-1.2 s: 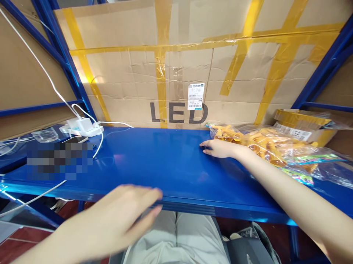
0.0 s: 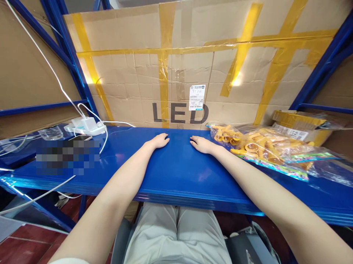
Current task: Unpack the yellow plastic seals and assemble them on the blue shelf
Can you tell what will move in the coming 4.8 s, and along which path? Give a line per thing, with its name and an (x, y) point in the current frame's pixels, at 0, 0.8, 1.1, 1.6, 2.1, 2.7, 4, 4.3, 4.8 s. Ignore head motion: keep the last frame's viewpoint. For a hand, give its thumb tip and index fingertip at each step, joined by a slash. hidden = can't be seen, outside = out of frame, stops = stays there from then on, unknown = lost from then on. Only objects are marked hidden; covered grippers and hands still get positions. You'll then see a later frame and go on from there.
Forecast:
clear plastic bag with colorful header: (226, 136) (221, 134) (192, 135) (190, 134) (186, 131) (196, 124) (190, 104) (182, 101) (180, 125)
left hand: (169, 138)/(168, 135) (169, 138)/(169, 135) (170, 138)/(171, 124) (177, 136)/(182, 133) (178, 138)/(180, 128) (187, 119)/(184, 120) (177, 104)/(181, 97) (160, 98)/(169, 100) (172, 122)/(163, 111)
right hand: (190, 141)/(189, 139) (214, 131)/(224, 129) (195, 139)/(194, 128) (190, 145)/(187, 132) (193, 134)/(192, 129) (202, 117)/(200, 115) (203, 104)/(201, 97) (203, 120)/(200, 117) (200, 118)/(197, 127)

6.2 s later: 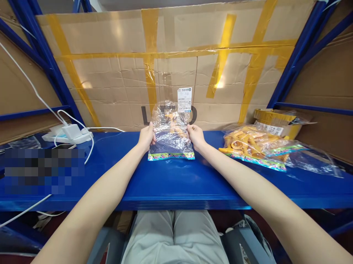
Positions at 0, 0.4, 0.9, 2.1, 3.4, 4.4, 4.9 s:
clear plastic bag with colorful header: (171, 133) (171, 131) (168, 130) (171, 147) (184, 127) (184, 125) (172, 117)
left hand: (153, 121)/(155, 131) (151, 120)/(151, 130) (148, 121)/(148, 130) (150, 126)/(151, 129) (186, 151)/(183, 124) (166, 135)/(157, 110) (154, 128)/(167, 116)
right hand: (186, 124)/(188, 130) (186, 122)/(188, 129) (186, 125)/(187, 131) (181, 127)/(181, 129) (206, 117)/(209, 117) (195, 120)/(193, 120) (188, 121)/(194, 111)

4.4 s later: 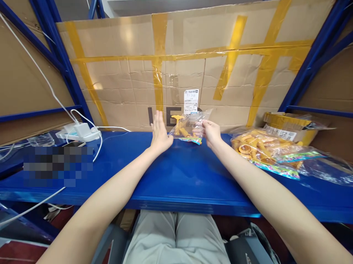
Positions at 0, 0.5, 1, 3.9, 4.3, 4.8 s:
clear plastic bag with colorful header: (190, 127) (178, 119) (136, 91) (115, 125) stops
clear plastic bag with colorful header: (258, 152) (258, 152) (258, 152) (247, 152) (224, 154) (208, 152)
left hand: (171, 136)/(164, 112) (160, 128)/(173, 117) (122, 106)/(118, 94) (171, 141)/(179, 132) (193, 155)/(206, 142) (191, 150)/(189, 145)
right hand: (201, 122)/(199, 121) (194, 122)/(200, 113) (191, 131)/(190, 122) (227, 150)/(228, 148) (211, 154)/(203, 144) (223, 148)/(214, 141)

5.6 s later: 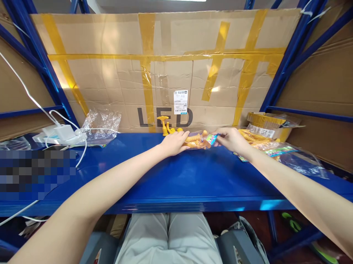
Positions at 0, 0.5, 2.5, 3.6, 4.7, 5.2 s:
clear plastic bag with colorful header: (197, 141) (197, 123) (172, 133) (162, 149) (165, 145) (174, 133)
left hand: (189, 147)/(188, 134) (193, 125)/(190, 122) (159, 125)/(161, 135) (144, 133)/(146, 135) (149, 127)/(148, 128) (177, 148)/(186, 139)
right hand: (213, 136)/(206, 137) (207, 104)/(203, 106) (186, 124)/(183, 127) (175, 139)/(177, 140) (185, 129)/(186, 130) (196, 124)/(197, 124)

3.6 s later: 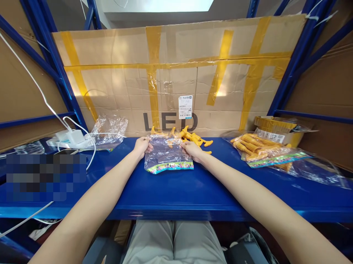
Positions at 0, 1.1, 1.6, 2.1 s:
clear plastic bag with colorful header: (167, 153) (171, 150) (180, 138) (164, 117)
left hand: (150, 138)/(152, 140) (154, 132)/(153, 133) (182, 153)/(192, 144) (139, 122)/(144, 118)
right hand: (180, 144)/(182, 144) (190, 133)/(191, 135) (201, 129)/(202, 129) (195, 120)/(196, 125)

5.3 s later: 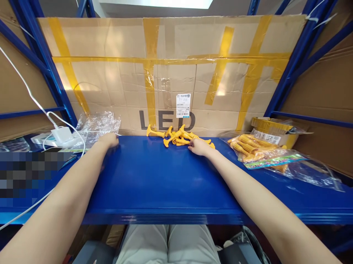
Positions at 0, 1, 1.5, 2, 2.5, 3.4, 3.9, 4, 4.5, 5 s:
clear plastic bag with colorful header: (259, 151) (238, 147) (227, 144) (199, 144) (195, 144) (189, 134) (187, 122) (186, 120) (183, 102) (170, 98)
left hand: (122, 139)/(119, 140) (183, 155)/(187, 154) (185, 156)/(190, 150) (206, 137)/(194, 136) (185, 133)/(184, 131) (178, 129)/(179, 134) (173, 111)/(172, 114) (171, 109)/(170, 112) (164, 94)/(159, 101) (149, 95)/(144, 103)

